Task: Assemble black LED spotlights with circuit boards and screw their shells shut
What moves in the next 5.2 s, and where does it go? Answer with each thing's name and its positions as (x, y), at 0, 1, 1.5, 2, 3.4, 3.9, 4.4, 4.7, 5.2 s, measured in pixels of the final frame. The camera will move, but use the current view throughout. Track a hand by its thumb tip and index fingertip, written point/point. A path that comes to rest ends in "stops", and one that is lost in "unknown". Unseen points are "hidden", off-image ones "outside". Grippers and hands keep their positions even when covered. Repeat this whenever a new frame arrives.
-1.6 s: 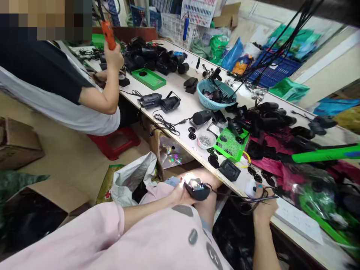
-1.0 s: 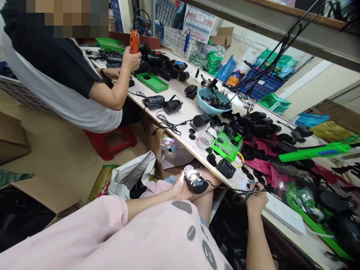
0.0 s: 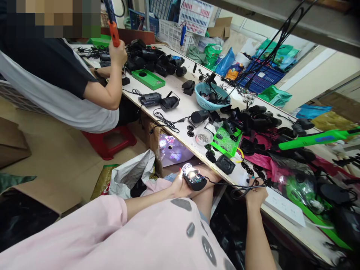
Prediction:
black spotlight shell: (196, 181) (235, 161) (237, 154) (232, 151) (215, 156) (186, 128) stops
black plate with LED board and wires: hidden hidden hidden hidden (229, 154) (228, 159) (229, 157) (225, 160) (225, 163)
black perforated disc: hidden hidden hidden hidden hidden hidden (237, 151) (231, 154) (232, 159)
black power cord with plug: (249, 187) (252, 179) stops
left hand: (185, 165)/(199, 168) (237, 143)/(242, 148) (239, 138)/(240, 144) (236, 133)/(237, 141) (219, 138)/(216, 143) (188, 116)/(186, 123) (227, 148)/(230, 142) (231, 159)/(238, 154) (230, 166)/(235, 160)
right hand: (251, 178)/(247, 178) (248, 158)/(249, 156) (250, 151)/(252, 149) (250, 147)/(250, 145) (229, 157)/(226, 151) (239, 164)/(235, 160) (236, 165)/(233, 162) (260, 163)/(263, 157) (291, 133)/(292, 137)

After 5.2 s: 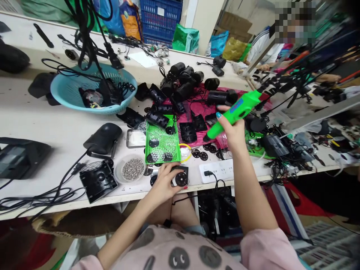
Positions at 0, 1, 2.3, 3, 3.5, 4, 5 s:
green electric screwdriver: (235, 114) (216, 176) hidden (272, 179) (262, 169) (264, 173) (256, 172)
black perforated disc: (181, 178) (182, 175) (182, 176) (168, 148) (170, 151) stops
clear round LED lens: hidden hidden hidden (180, 176) (179, 175) (186, 180) (182, 177)
left hand: (184, 185)/(185, 173) (184, 181)/(186, 170) (180, 180)/(182, 176) (171, 148)/(172, 147) (183, 175)/(184, 163) (191, 183)/(187, 174) (182, 179)/(186, 170)
right hand: (217, 116)/(219, 115) (235, 199)/(207, 165) unknown

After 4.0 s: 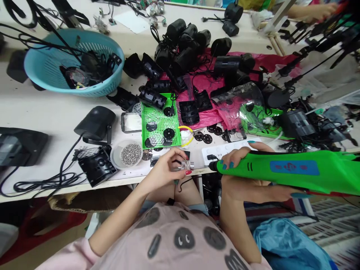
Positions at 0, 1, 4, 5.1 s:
green electric screwdriver: (287, 168) (277, 167) (210, 151) (218, 163)
left hand: (190, 169)/(186, 159) (181, 164)/(185, 154) (172, 167)/(176, 168) (172, 167)/(175, 168)
right hand: (312, 194)/(254, 146) (299, 198)/(243, 146) (210, 168)/(188, 139) unknown

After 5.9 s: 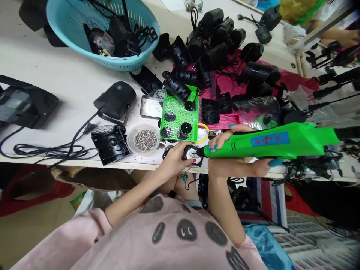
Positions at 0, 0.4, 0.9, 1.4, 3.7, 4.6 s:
green electric screwdriver: (265, 143) (249, 131) (233, 130) (299, 167) (311, 126) (348, 62)
clear round LED lens: hidden hidden hidden hidden (194, 156) (199, 164)
left hand: (193, 160)/(194, 145) (191, 159)/(194, 146) (191, 159)/(194, 147) (181, 156)/(190, 149) (192, 165)/(199, 147) (197, 172)/(207, 158)
right hand: (284, 163)/(234, 132) (253, 143)/(223, 129) (237, 139)/(209, 129) outside/(263, 140) (243, 155)/(256, 135) (198, 163)/(200, 158)

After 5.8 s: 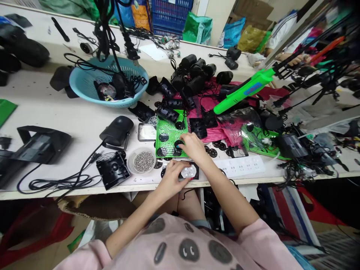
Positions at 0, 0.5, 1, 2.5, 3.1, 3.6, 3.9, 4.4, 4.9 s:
black perforated disc: (179, 145) (177, 150) (177, 152) (193, 170) (190, 172) (191, 171) (191, 171) (190, 174) (189, 175)
right hand: (181, 144)/(179, 140) (178, 148)/(179, 145) (180, 146)/(177, 144) (197, 170)/(200, 168) (196, 170)/(198, 167) (211, 161)/(205, 161) (208, 154)/(205, 154) (181, 150)/(177, 153) (176, 154)/(174, 157)

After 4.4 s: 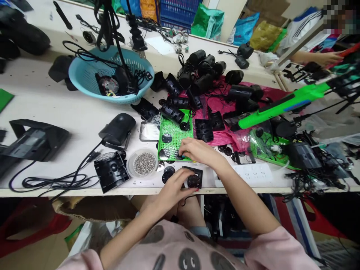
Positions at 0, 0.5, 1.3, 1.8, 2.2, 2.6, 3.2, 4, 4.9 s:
green electric screwdriver: (283, 106) (283, 106) (283, 106) (283, 106) (283, 106) (283, 106) (283, 106) hidden (263, 223)
right hand: (185, 153)/(181, 157) (180, 157)/(177, 160) (198, 168)/(196, 163) (198, 182)/(196, 182) (194, 182)/(197, 176) (193, 182)/(195, 171) (241, 145)/(251, 134) unknown

